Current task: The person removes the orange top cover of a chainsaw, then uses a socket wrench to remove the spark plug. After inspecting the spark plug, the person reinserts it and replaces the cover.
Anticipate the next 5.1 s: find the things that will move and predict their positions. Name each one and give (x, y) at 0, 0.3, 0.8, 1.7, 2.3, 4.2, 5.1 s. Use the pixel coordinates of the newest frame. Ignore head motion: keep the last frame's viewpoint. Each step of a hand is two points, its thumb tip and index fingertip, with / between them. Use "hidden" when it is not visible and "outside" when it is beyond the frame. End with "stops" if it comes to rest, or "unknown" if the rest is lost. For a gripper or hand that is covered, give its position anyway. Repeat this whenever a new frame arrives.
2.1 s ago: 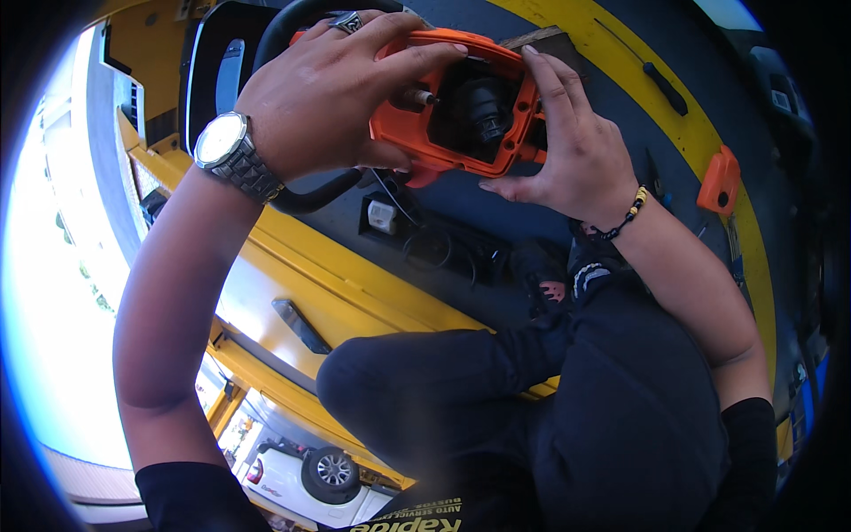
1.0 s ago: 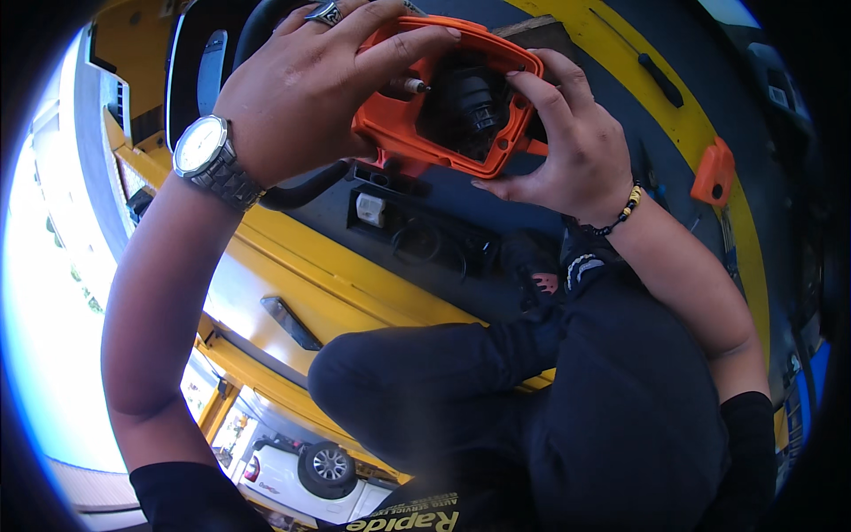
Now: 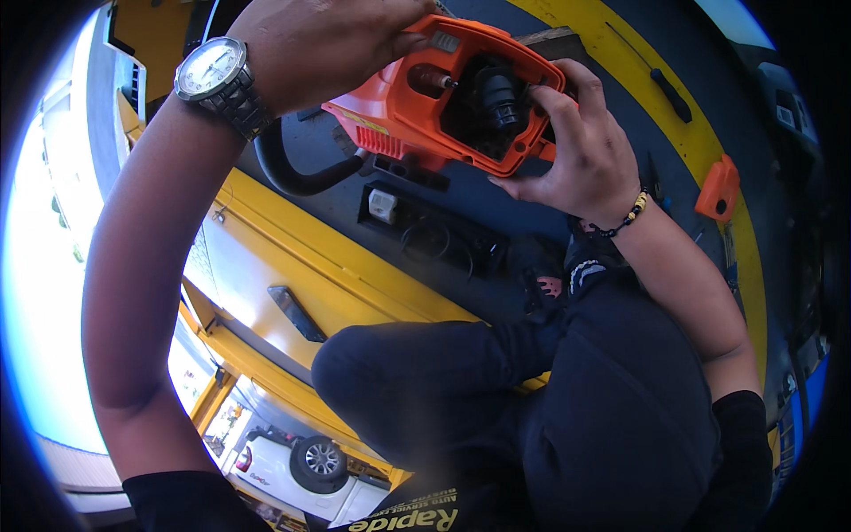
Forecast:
orange chainsaw top cover: (445, 96) (443, 94) (439, 107) (444, 115) (508, 247) (241, 339) (241, 339)
left hand: (430, 39)/(428, 8) (447, 34)/(435, 10) (457, 30)/(440, 23) (475, 42)/(468, 29) (354, 204)/(400, 117) (468, 413)/(464, 376) (460, 397)/(459, 372)
right hand: (509, 171)/(533, 90) (513, 166)/(533, 86) (516, 178)/(539, 99) (512, 195)/(539, 111) (645, 207)/(691, 107) (579, 407)/(608, 392) (586, 438)/(603, 428)

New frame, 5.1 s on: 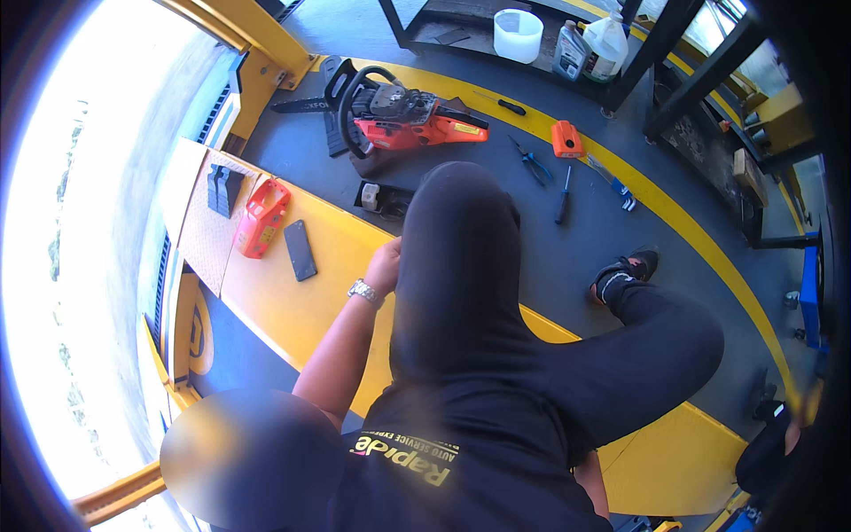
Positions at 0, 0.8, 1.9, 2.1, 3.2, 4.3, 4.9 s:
left hand: (419, 248)/(418, 245) (604, 156)/(617, 137) (635, 358)/(657, 343) (642, 359)/(667, 347) (617, 328)/(672, 309) (722, 410)/(738, 417) (719, 429)/(731, 436)
right hand: (600, 438)/(616, 423) (600, 413)/(597, 405) (655, 333)/(664, 294) (650, 341)/(661, 302) (610, 305)/(613, 294) (652, 304)/(659, 286) (674, 342)/(679, 328)

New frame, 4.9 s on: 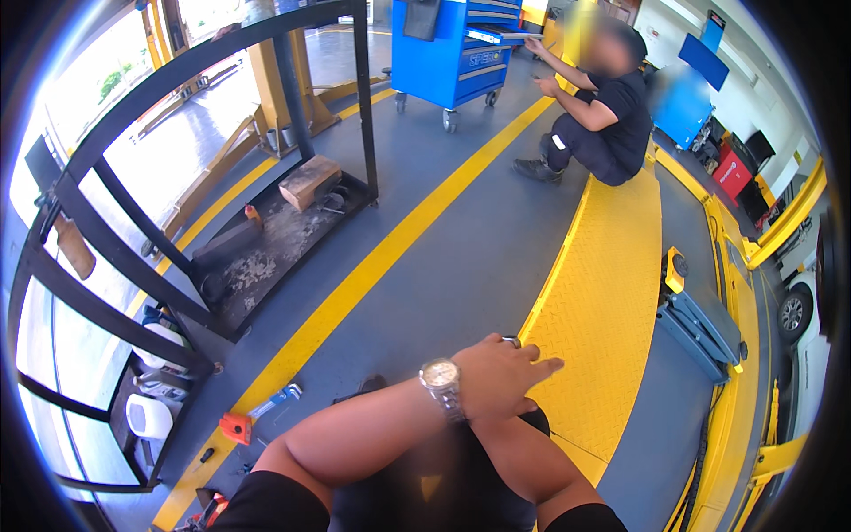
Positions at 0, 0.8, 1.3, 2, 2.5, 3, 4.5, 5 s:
left hand: (528, 406)/(554, 362) (531, 432)/(557, 387) (530, 405)/(543, 386) (539, 348)/(546, 326) (518, 338)/(521, 317) (506, 337)/(509, 315) (505, 385)/(505, 353) (455, 401)/(469, 346)
right hand: (418, 424)/(409, 404) (415, 420)/(404, 400) (417, 425)/(405, 404) (429, 426)/(417, 402) (416, 440)/(403, 414) (420, 449)/(408, 423) (520, 228)/(531, 222) (573, 158)/(584, 151)

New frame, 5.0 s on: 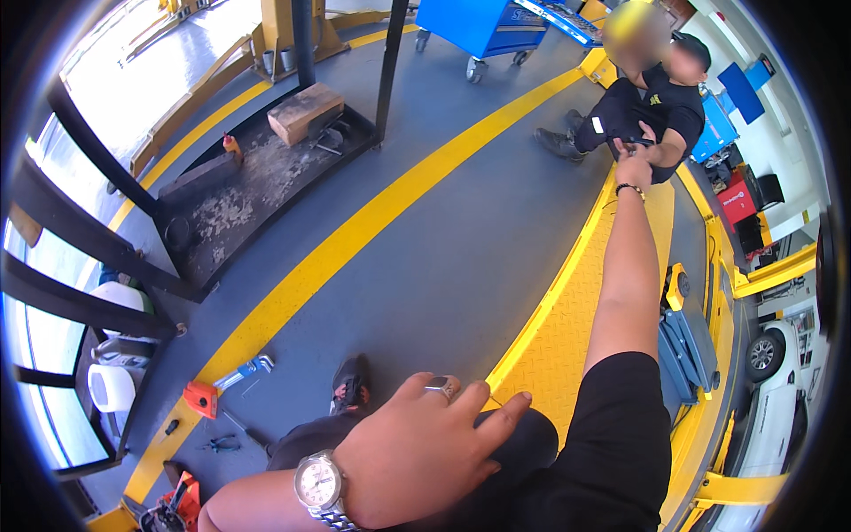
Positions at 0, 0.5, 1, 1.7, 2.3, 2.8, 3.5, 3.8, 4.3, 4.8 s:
chrome deep socket with grooved band: (630, 146) (531, 316) (171, 512) (163, 505) (162, 501) (162, 497) (162, 500) hidden hidden hidden
left hand: (489, 461)/(517, 397) (468, 374)/(453, 327) (162, 510)/(152, 501) (169, 515)/(163, 500) (167, 509)/(161, 498) (168, 508)/(163, 494) (172, 512)/(162, 498) stops
right hand: (621, 148)/(633, 144) (556, 324)/(549, 295) (463, 390)/(455, 360) (546, 339)/(547, 317) (563, 343)/(563, 324) (558, 342)/(552, 325) (549, 364)/(542, 347) (552, 372)/(546, 355) (554, 375)/(551, 360) (554, 385)/(552, 370)

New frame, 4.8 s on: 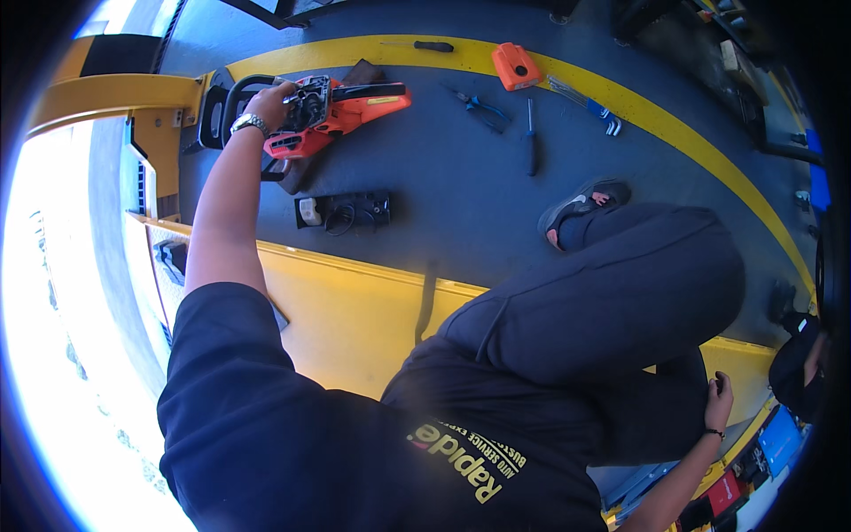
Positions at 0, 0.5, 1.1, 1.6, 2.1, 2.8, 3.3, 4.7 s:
chrome deep socket with grooved band: hidden (326, 61) (771, 221) (762, 288) (780, 301) (802, 325) (815, 325) (807, 295)
left hand: (286, 106)/(291, 92) (334, 62)/(332, 51) (773, 226)/(772, 211) (772, 289)/(765, 273) (786, 297)/(784, 289) (801, 344)/(802, 314) (814, 330)/(814, 319) (807, 324)/(805, 294)
right hand: (712, 380)/(717, 372) (738, 384)/(745, 375) (694, 338)/(702, 339) (696, 342)/(705, 343) (688, 348)/(699, 346) (682, 337)/(691, 336) unknown

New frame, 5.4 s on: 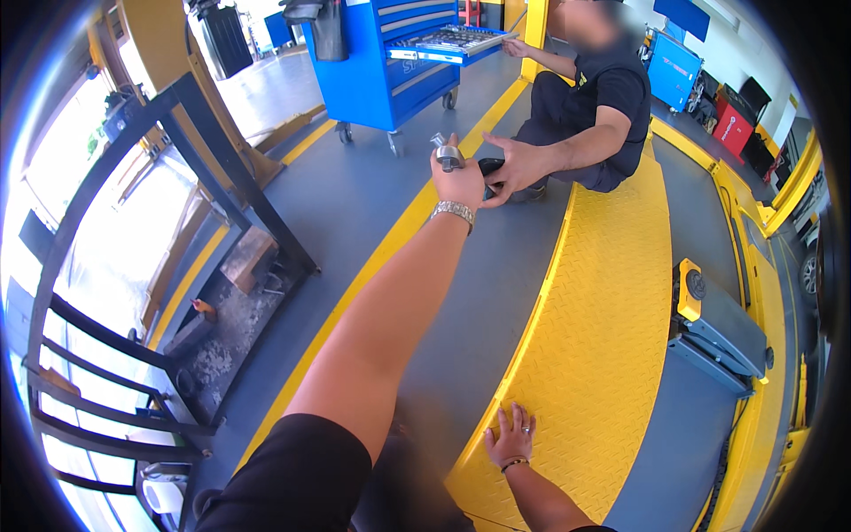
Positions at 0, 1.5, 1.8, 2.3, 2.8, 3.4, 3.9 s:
chrome deep socket with grooved band: (439, 141) (442, 209) (445, 212) (434, 200) (478, 199) (484, 184) (487, 192)
ratchet wrench with blue-black handle: (471, 164) (440, 265) (430, 268) (441, 263) (457, 254) (488, 237) (485, 255)
chrome deep socket: hidden (422, 28) (422, 28) (422, 28) (422, 28) (422, 28) (499, 207)
left hand: (466, 159)/(452, 136) (427, 210)/(424, 218) (424, 204)/(412, 216) (409, 199)/(418, 211) (467, 196)/(461, 201) (483, 184)/(486, 186) (491, 191)/(486, 192)

